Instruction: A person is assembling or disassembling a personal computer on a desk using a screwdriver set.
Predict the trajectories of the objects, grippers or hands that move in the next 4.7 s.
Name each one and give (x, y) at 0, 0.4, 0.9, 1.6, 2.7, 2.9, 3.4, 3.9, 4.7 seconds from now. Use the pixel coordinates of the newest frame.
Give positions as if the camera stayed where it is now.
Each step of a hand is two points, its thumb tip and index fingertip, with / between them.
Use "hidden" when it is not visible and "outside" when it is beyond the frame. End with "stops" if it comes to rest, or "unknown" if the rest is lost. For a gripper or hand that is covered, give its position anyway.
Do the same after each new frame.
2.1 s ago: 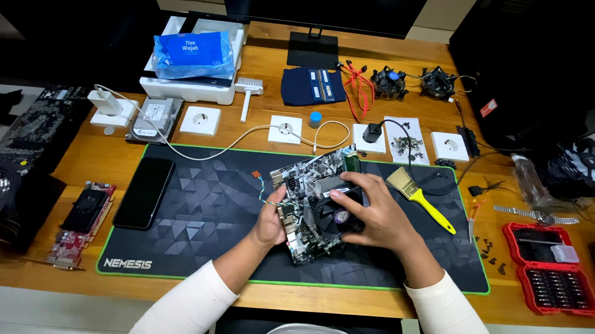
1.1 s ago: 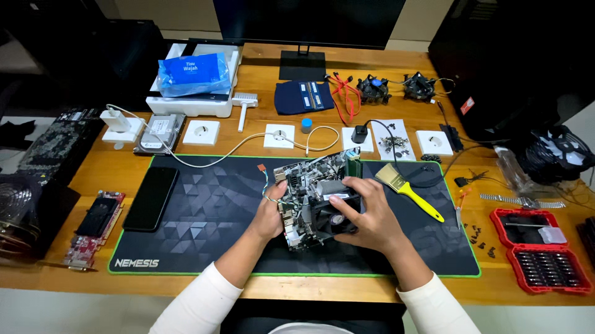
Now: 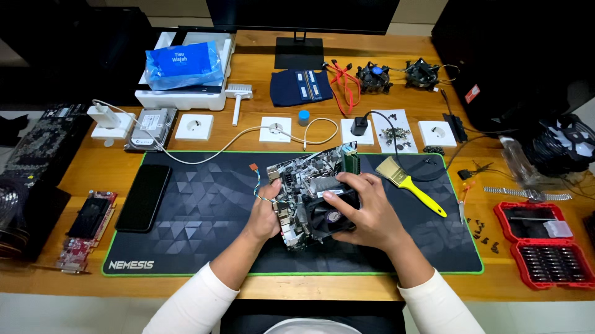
left hand: (280, 171)/(284, 186) (285, 170)/(289, 189) (284, 174)/(292, 186) (281, 164)/(286, 186) (280, 166)/(281, 185) (280, 168)/(281, 186) (278, 170)/(282, 184) (280, 171)/(284, 174) (277, 164)/(285, 177)
right hand: (332, 224)/(323, 194) (332, 223)/(322, 192) (332, 225)/(321, 190) (341, 216)/(321, 178) (344, 215)/(319, 175) (343, 215)/(319, 176) (345, 213)/(318, 175) (340, 212)/(317, 169) (337, 206)/(314, 161)

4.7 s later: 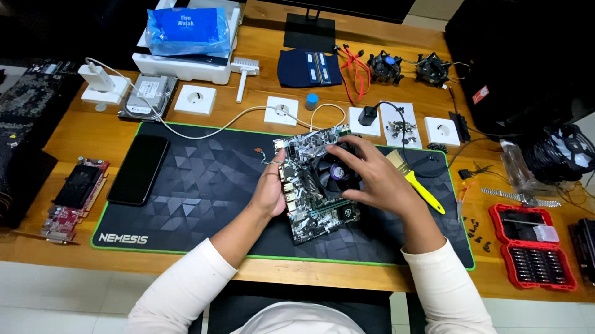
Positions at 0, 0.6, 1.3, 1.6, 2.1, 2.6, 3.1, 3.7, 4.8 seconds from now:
red and black screwdriver: hidden hidden (370, 162) (404, 161) (353, 172) (348, 171) (344, 174) (344, 175) (338, 173)
left hand: (286, 145)/(292, 159) (286, 147)/(297, 148) (281, 150)/(287, 162) (288, 152)/(290, 148) (283, 156)/(287, 156) (282, 157)/(288, 157) (287, 153)/(290, 155) (285, 156)/(291, 169) (292, 154)/(300, 165)
right hand: (344, 193)/(327, 145) (347, 189)/(331, 142) (374, 173)/(381, 170) (382, 162)/(393, 156) (334, 170)/(342, 164) (334, 173)/(350, 163) (346, 178)/(348, 175) (354, 182)/(354, 175) (357, 182)/(359, 179)

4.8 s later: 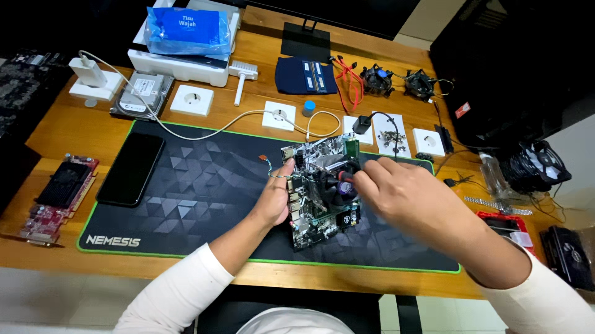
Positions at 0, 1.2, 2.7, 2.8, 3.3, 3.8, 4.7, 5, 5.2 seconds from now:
red and black screwdriver: (347, 177) (345, 178) (337, 175) (338, 176) (348, 181) (341, 181) (339, 207) (340, 203) (350, 192)
left hand: (292, 159)/(300, 170) (286, 164)/(290, 178) (291, 168)/(297, 178) (292, 171)/(301, 174) (289, 174)/(297, 183) (293, 176)/(297, 170) (298, 168)/(296, 165) (288, 171)/(298, 175) (289, 172)/(297, 170)
right hand: (366, 187)/(368, 184) (373, 186)/(366, 186) (369, 181)/(360, 188) (370, 185)/(360, 190) (376, 191)/(370, 193) (375, 189)/(366, 201) (354, 208)/(336, 168) (343, 217)/(333, 166) (351, 203)/(348, 172)

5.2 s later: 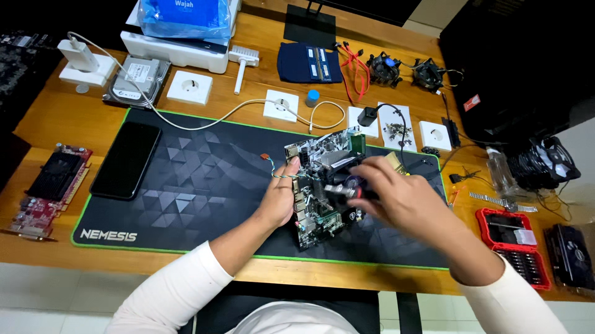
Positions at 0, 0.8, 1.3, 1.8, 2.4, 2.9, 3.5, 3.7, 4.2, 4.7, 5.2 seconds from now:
motherboard with black CPU cooler fan: (325, 188) (326, 189) (325, 190) (325, 189) (327, 184) (331, 185) (298, 163) (299, 162) (305, 160) stops
red and black screwdriver: (355, 192) (354, 178) (338, 175) (349, 177) (389, 180) (388, 189) (388, 199) stops
left hand: (290, 165)/(298, 163) (293, 164)/(299, 157) (289, 162)/(294, 180) (290, 164)/(301, 165) (290, 155)/(298, 150) (293, 151)/(301, 148) (237, 151)/(245, 131) (248, 156)/(247, 132) (255, 161)/(264, 130) (252, 161)/(257, 129) (255, 164)/(260, 126)
right hand: (355, 201)/(353, 170) (375, 185)/(364, 176) (365, 179)/(360, 185) (372, 182)/(374, 186) (391, 189)/(398, 185) (386, 178)/(370, 169) (351, 171)/(342, 166) (353, 168)/(345, 163) (348, 166)/(342, 158) (348, 165)/(341, 157) (337, 174)/(337, 157)

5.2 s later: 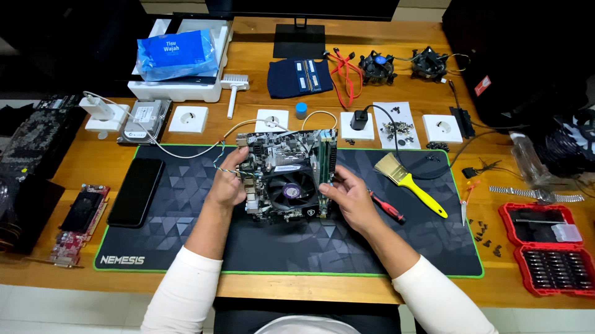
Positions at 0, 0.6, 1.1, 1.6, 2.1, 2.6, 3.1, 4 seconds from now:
motherboard with black CPU cooler fan: (288, 174) (290, 183) (290, 187) (293, 185) (295, 188) (295, 190) (293, 190) (290, 177)
left hand: (241, 184)/(248, 146) (251, 137)/(255, 149) (249, 145)/(255, 150) (255, 148)/(263, 146) (254, 160)/(256, 159) (287, 202)/(274, 146) (286, 198)/(277, 151) (287, 191)/(273, 148)
right hand: (318, 185)/(319, 168) (318, 168)/(315, 170) (312, 171)/(317, 180) (318, 176)/(325, 182) (312, 186)/(319, 183) (313, 188)/(315, 182) (312, 188)/(314, 179) (318, 198)/(319, 168)

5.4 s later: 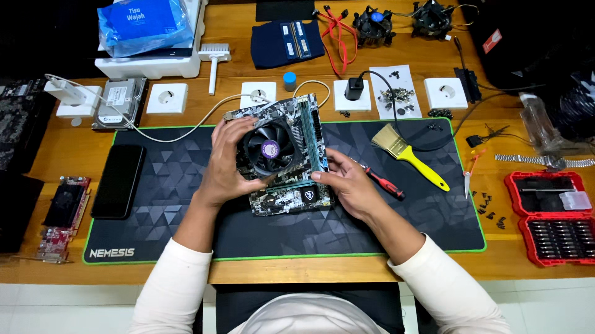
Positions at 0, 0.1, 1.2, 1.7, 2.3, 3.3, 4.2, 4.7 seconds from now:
right hand: (313, 178)/(314, 150) (312, 178)/(314, 150) (311, 177)/(313, 154) (316, 163)/(316, 147) (319, 162)/(318, 151) (317, 164)/(317, 152) (331, 153)/(321, 153) (331, 154)/(322, 154)

